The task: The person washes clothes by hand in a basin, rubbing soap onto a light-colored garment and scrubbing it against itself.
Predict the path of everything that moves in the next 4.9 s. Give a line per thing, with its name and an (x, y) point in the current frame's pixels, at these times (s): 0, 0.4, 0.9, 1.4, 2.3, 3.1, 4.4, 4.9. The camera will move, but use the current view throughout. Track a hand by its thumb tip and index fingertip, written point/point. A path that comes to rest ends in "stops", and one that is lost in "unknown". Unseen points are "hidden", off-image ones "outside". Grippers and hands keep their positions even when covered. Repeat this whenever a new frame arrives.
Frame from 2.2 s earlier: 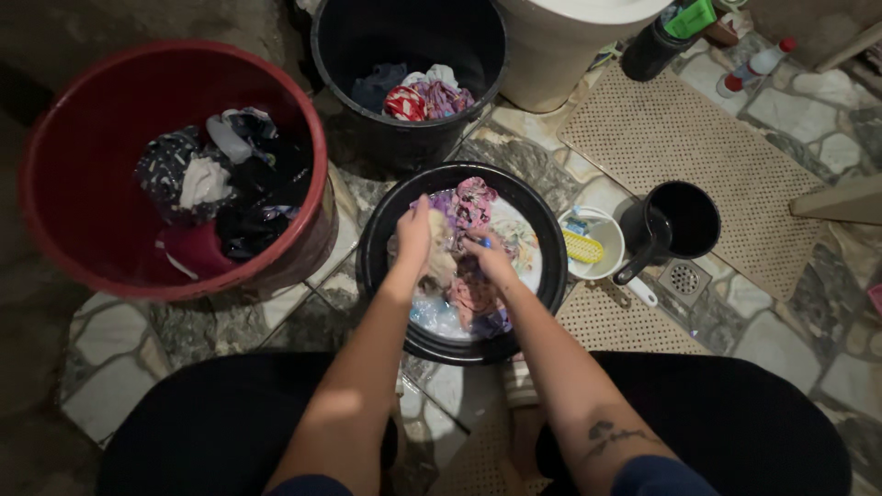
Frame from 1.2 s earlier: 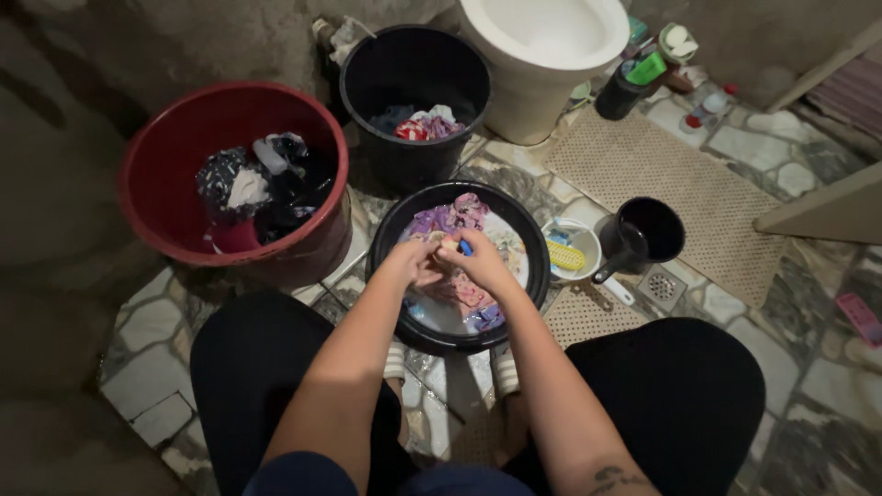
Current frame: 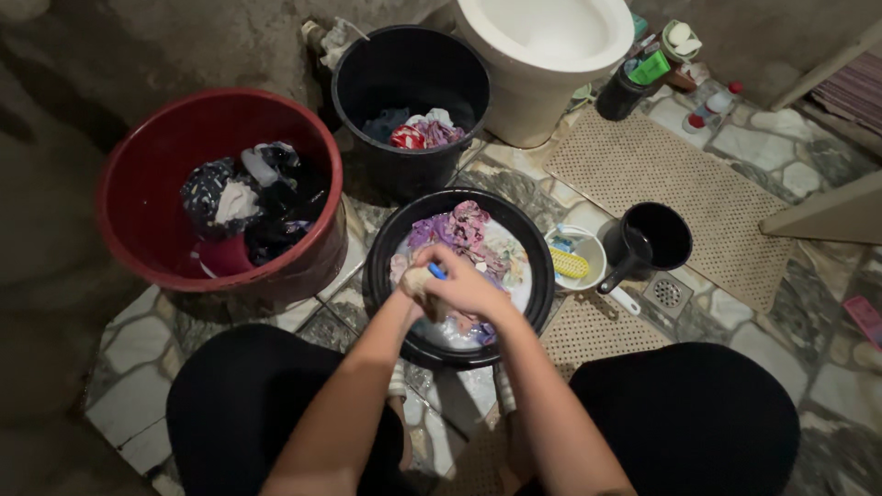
cream printed garment: (419, 287) (413, 268) (428, 269) (476, 280) (465, 302) (436, 276) (437, 272) (469, 262)
blue soap bar: (437, 271) hidden hidden hidden hidden (495, 271) hidden hidden
left hand: (431, 253)/(446, 255) (426, 245)/(450, 245) (435, 248)/(469, 258) (457, 236)/(468, 239) (454, 269)/(463, 272) (424, 251)/(429, 251) (437, 266)/(444, 265) (471, 222)/(485, 223)
right hand: (424, 280)/(418, 264) (442, 247)/(440, 235) (467, 246)/(453, 245) (490, 244)/(473, 245) (463, 271)/(453, 269) (482, 271)/(499, 264) (446, 246)/(434, 248) (460, 248)/(451, 241)

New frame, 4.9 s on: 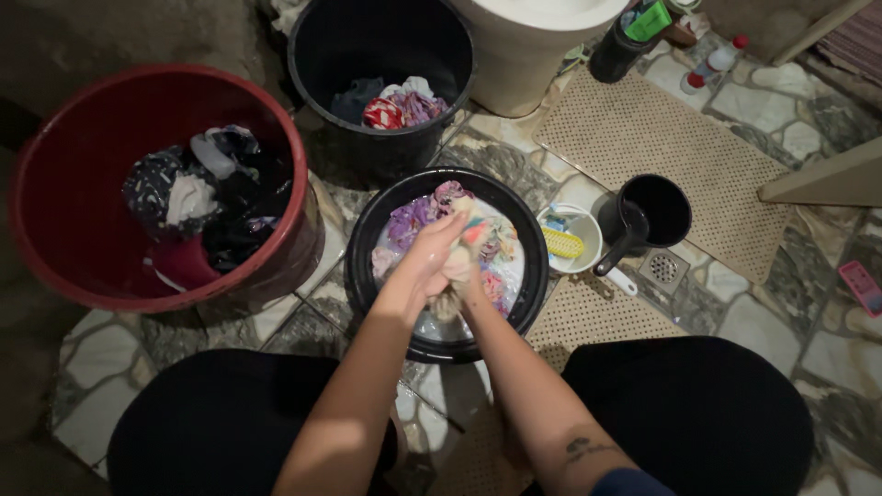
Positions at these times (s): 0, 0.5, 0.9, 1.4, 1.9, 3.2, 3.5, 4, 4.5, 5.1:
cream printed garment: (459, 259) (421, 265) (409, 255) (435, 271) (447, 251) (449, 261) (465, 257) (448, 270) (450, 257) (427, 285)
blue soap bar: hidden hidden (424, 256) (481, 237) hidden (482, 247) stops
left hand: (460, 217)/(476, 217) (427, 243)/(428, 254) (413, 248)/(425, 252) (419, 251)/(438, 251) (448, 226)/(448, 221) (430, 271)/(427, 255) (407, 262)/(400, 259) (449, 232)/(460, 244) (457, 235)/(463, 239) (435, 238)/(447, 246)
right hand: (450, 241)/(439, 233) (431, 245)/(433, 237) (412, 254)/(412, 255) (482, 224)/(495, 218) (455, 251)/(454, 226) (477, 255)/(473, 254) (539, 236)/(517, 223) (451, 246)/(452, 250) (456, 257)/(452, 251) (434, 237)/(433, 243)

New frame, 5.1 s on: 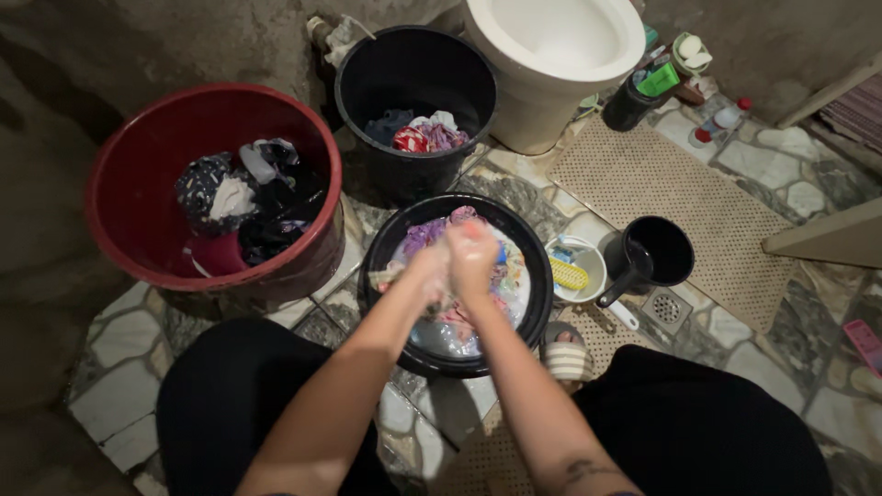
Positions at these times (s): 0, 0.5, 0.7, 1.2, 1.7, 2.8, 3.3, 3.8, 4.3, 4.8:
cream printed garment: (438, 280) (453, 271) (449, 262) (417, 254) (438, 267) (526, 199) (461, 267) (471, 253) (449, 252) (462, 246)
blue soap bar: (500, 255) (500, 255) (500, 255) (500, 255) hidden hidden hidden (443, 293) (472, 287) (474, 224)
left hand: (448, 242)/(458, 251) (443, 213)/(448, 218) (451, 237)/(452, 224) (405, 230)/(417, 233) (423, 236)/(431, 230) (524, 178)/(546, 197) (430, 245)/(453, 245) (437, 255)/(449, 259) (440, 225)/(460, 231) (477, 252)/(486, 253)
right hand: (450, 231)/(449, 236) (471, 226)/(469, 233) (459, 254)/(459, 242) (442, 279)/(437, 270) (481, 263)/(473, 234) (509, 255)/(489, 251) (451, 233)/(444, 236) (450, 250)/(443, 240) (482, 264)/(467, 260) (467, 230)/(467, 214)

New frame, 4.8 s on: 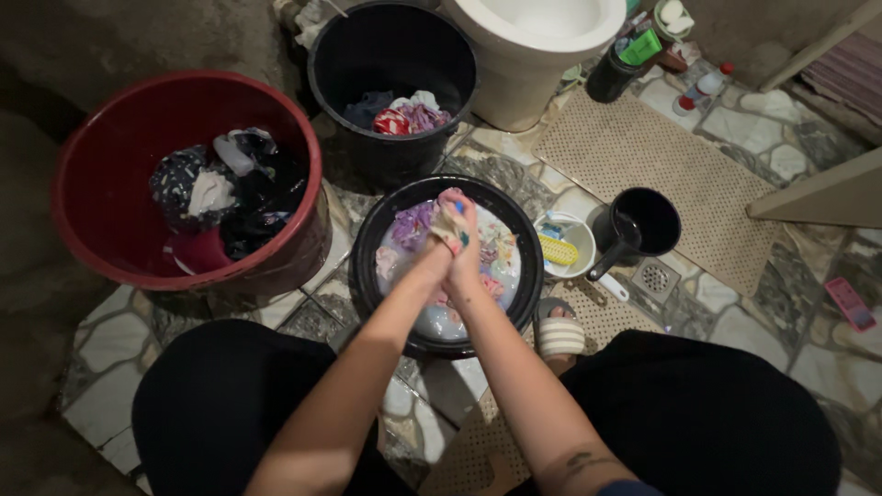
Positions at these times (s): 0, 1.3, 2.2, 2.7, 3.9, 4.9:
cream printed garment: (449, 231) (469, 232) (436, 257) (404, 246) (432, 248) (420, 260)
blue soap bar: (459, 208) hidden hidden hidden hidden (476, 254)
left hand: (465, 236)/(474, 237) (461, 217)/(496, 225) (426, 237)/(441, 244) (413, 234)/(425, 239) (429, 238)/(440, 237) (391, 240)/(412, 242)
right hand: (453, 215)/(452, 198) (472, 226)/(456, 213) (444, 233)/(433, 226) (431, 247)/(429, 234) (453, 228)/(450, 223) (470, 278)/(459, 283)

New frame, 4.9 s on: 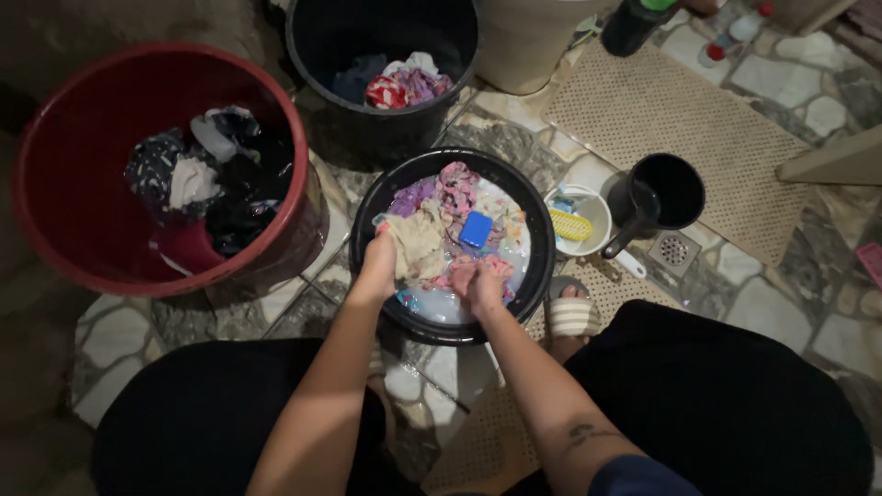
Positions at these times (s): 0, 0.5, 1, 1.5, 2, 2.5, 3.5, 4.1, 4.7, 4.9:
cream printed garment: (418, 244) (417, 241) (419, 190) (430, 234) (433, 225) (433, 265) (427, 160) (426, 248) (444, 230) (423, 257)
left hand: (385, 224)/(409, 225) (388, 248)/(406, 251) (380, 155)/(391, 142) (434, 216)/(446, 221) (410, 188)/(417, 180) (428, 223)/(447, 226) (388, 121)/(413, 111) (453, 214)/(458, 226) (378, 165)/(402, 181) (438, 213)/(459, 221)
right hand: (473, 259)/(462, 265) (412, 268)/(407, 268) (460, 214)/(454, 195) (433, 222)/(431, 230) (458, 236)/(454, 231) (431, 227)/(432, 226) (477, 232)/(471, 221) (429, 242)/(437, 253) (506, 212)/(493, 190) (436, 231)/(433, 234)

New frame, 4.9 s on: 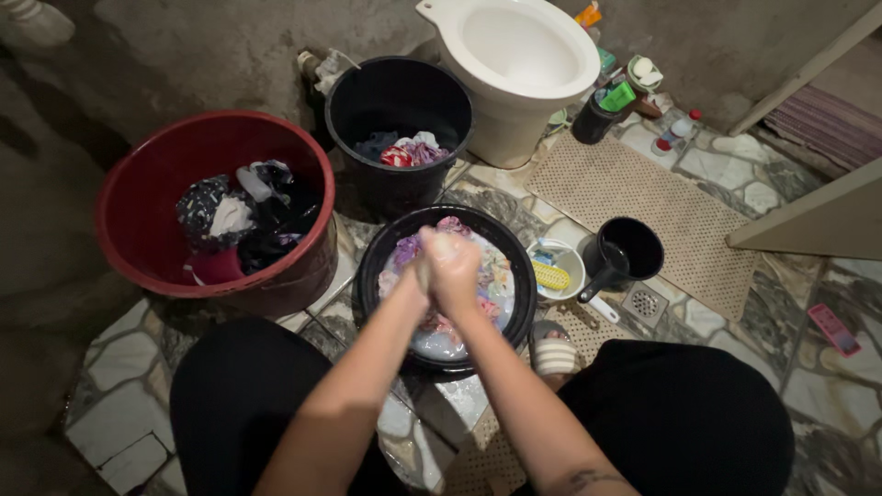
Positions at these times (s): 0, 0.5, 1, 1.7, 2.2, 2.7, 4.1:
cream printed garment: (429, 265) (458, 293) (440, 228) (448, 275) (448, 268) (430, 259) (501, 226)
left hand: (440, 234)/(457, 241) (456, 336)/(458, 332) (437, 215)/(452, 207) (441, 255)/(451, 268) (450, 236)/(466, 246) (434, 245)/(452, 251) (468, 269)/(476, 259)
right hand: (442, 237)/(439, 241) (472, 217)/(473, 229) (447, 268)/(447, 248) (432, 262)/(438, 268) (449, 284)/(443, 269) (418, 249)/(421, 249) (516, 199)/(496, 179)

